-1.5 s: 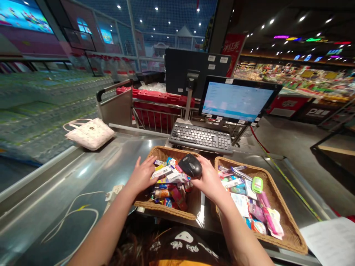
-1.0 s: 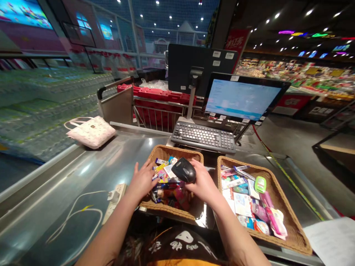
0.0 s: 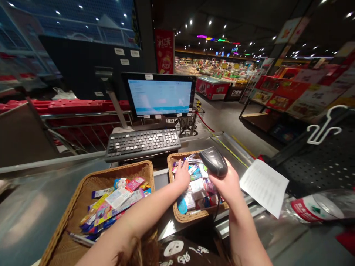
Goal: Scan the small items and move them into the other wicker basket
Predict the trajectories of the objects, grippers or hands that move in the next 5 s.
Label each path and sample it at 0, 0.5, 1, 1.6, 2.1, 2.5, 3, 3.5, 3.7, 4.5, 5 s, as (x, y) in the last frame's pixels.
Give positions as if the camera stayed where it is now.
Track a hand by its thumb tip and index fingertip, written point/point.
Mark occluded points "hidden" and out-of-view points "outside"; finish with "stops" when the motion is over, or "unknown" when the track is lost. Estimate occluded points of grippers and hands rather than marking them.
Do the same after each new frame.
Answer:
black handheld barcode scanner: (214, 161) (216, 160) (218, 163) (222, 168) (222, 169) (223, 168) (227, 171) (214, 164) (193, 169) (167, 171) (145, 174)
slim white packet with purple end: hidden hidden hidden hidden hidden hidden (198, 186) (181, 147) (166, 146) (126, 151) (97, 177)
left hand: (189, 179)/(192, 174) (188, 176)/(190, 173) (193, 181)/(191, 177) (196, 178)/(191, 178) (192, 180)/(193, 177) (189, 178)/(191, 178) (191, 179)/(191, 180) (169, 143)/(167, 149) (155, 140)/(154, 148) (121, 146)/(122, 153) (89, 175)/(92, 183)
right hand: (209, 171)/(211, 157) (213, 169)/(213, 156) (215, 173)/(218, 157) (217, 178)/(221, 162) (216, 178)/(221, 163) (216, 176)/(223, 162) (220, 180)/(225, 165) (208, 174)/(216, 153) (193, 179)/(192, 161) (170, 183)/(164, 165) (150, 187)/(141, 172)

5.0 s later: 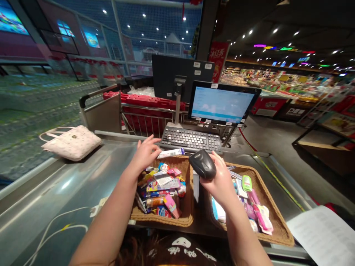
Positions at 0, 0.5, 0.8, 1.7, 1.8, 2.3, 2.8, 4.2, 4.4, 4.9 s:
black handheld barcode scanner: (202, 164) (183, 167) (182, 167) (279, 183) (280, 184) (286, 185) (263, 168) (204, 161) (196, 161) (180, 163)
slim white packet with purple end: (171, 153) (151, 173) (151, 174) stops
blue tube with green tip: hidden hidden hidden hidden hidden hidden (231, 144) (185, 142) (173, 149) (158, 162)
left hand: (160, 150)/(159, 157) (142, 170)/(144, 175) (143, 174)/(145, 175) (227, 193)/(231, 188) (227, 191)/(231, 188) (231, 181)/(231, 180) (224, 146)/(222, 141) (175, 145)/(174, 142) (163, 153)/(163, 150) (151, 166)/(150, 165)
right hand: (204, 176)/(200, 162) (185, 178)/(180, 166) (185, 179)/(180, 165) (272, 191)/(281, 176) (273, 192)/(282, 178) (277, 191)/(287, 179) (256, 177)/(266, 157) (205, 172)/(203, 155) (199, 172)/(195, 155) (184, 174)/(180, 161)

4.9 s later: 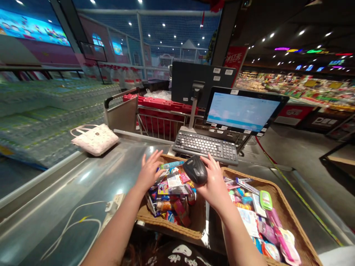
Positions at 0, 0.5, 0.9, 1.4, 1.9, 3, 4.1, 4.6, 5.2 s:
black handheld barcode scanner: (195, 170) (190, 176) (237, 180) (316, 209) (328, 209) (323, 210) (325, 209) (306, 188) (247, 175)
blue tube with green tip: (171, 165) (165, 172) stops
slim white packet with purple end: hidden hidden hidden hidden hidden hidden (269, 216) (290, 157) (238, 141)
left hand: (164, 168)/(163, 168) (158, 175)/(158, 174) (200, 173)/(200, 164) (249, 184)/(248, 183) (243, 180)/(241, 182) (244, 197)/(242, 193) (246, 200)/(245, 202) (244, 154)/(235, 157) (212, 140)/(207, 146)
right hand: (199, 182)/(195, 167) (192, 188)/(189, 171) (237, 195)/(236, 174) (306, 216)/(321, 197) (316, 214)/(329, 198) (313, 216)/(325, 200) (316, 217)/(328, 198) (295, 196)/(308, 177) (246, 185)/(246, 167)

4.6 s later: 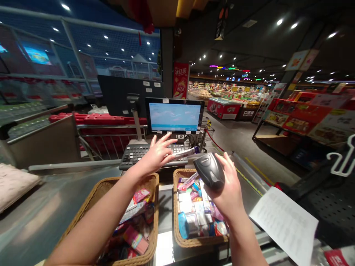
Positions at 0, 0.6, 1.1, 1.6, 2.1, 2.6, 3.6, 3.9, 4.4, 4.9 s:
black handheld barcode scanner: (210, 171) (171, 176) (160, 180) (157, 187) (153, 196) (204, 179) (231, 176) (226, 173) (181, 161) (154, 178)
slim white packet with purple end: (184, 153) (153, 148) (140, 154) (137, 193) (137, 212) (135, 216) (130, 223) stops
slim white packet with purple end: hidden hidden hidden hidden hidden hidden (204, 183) (190, 166) (160, 149) (137, 148)
left hand: (174, 157)/(170, 161) (141, 152)/(141, 158) (127, 160)/(125, 167) (124, 197)/(123, 203) (125, 224)/(123, 228) (178, 188)/(174, 188) (201, 186)/(201, 187) (182, 171)/(182, 177) (145, 156)/(142, 164) (118, 156)/(117, 163)
right hand: (205, 180)/(209, 162) (172, 186)/(169, 169) (164, 192)/(158, 175) (160, 199)/(156, 183) (156, 210)/(151, 194) (202, 190)/(204, 171) (226, 184)/(232, 170) (220, 182)/(228, 165) (182, 173)/(180, 154) (160, 191)/(151, 173)

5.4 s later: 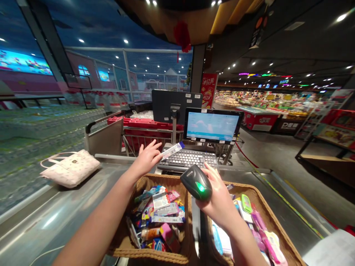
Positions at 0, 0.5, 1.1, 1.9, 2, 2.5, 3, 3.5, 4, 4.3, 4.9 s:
black handheld barcode scanner: (196, 183) (197, 181) (194, 185) (234, 186) (250, 188) (279, 197) (277, 194) (257, 182) (220, 169) (203, 172) (193, 176)
slim white packet with purple end: (171, 151) (170, 160) (171, 194) (174, 192) stops
flat packet with red edge: hidden hidden hidden hidden hidden hidden (245, 224) (220, 174) (191, 157) (180, 156) (170, 156)
left hand: (162, 156)/(160, 162) (161, 164)/(158, 171) (163, 192)/(162, 197) (203, 197)/(204, 192) (215, 204)/(218, 198) (238, 238)/(238, 220) (238, 220)/(238, 220) (208, 169)/(205, 175) (181, 155)/(180, 161) (171, 155)/(171, 161) (161, 156)/(161, 160)
right hand: (202, 196)/(192, 180) (200, 195)/(194, 180) (197, 198)/(192, 183) (233, 198)/(233, 180) (246, 199)/(250, 181) (273, 206)/(278, 189) (272, 203)/(279, 187) (252, 192)/(259, 174) (216, 179)/(217, 161) (203, 182)/(200, 164) (197, 189)/(188, 173)

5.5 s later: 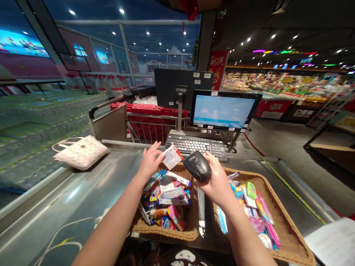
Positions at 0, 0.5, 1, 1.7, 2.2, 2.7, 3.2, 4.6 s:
black handheld barcode scanner: (197, 166) (191, 174) (202, 177) (265, 184) (272, 184) (289, 187) (258, 175) (195, 176)
flat packet with red edge: (172, 157) (166, 178) (168, 177) (172, 177) (172, 177) (172, 177) hidden hidden
flat packet with red edge: hidden hidden hidden hidden hidden (237, 174) (216, 151) (174, 170)
left hand: (165, 154)/(164, 159) (161, 170)/(160, 175) (184, 174)/(184, 172) (223, 192)/(229, 190) (221, 197)/(225, 196) (230, 169)/(228, 171) (207, 147)/(205, 150) (166, 167)/(165, 170)
right hand: (200, 178)/(195, 164) (196, 186)/(189, 173) (204, 189)/(202, 174) (263, 194)/(266, 178) (268, 193)/(272, 178) (278, 194)/(294, 178) (248, 185)/(255, 165) (199, 188)/(194, 170)

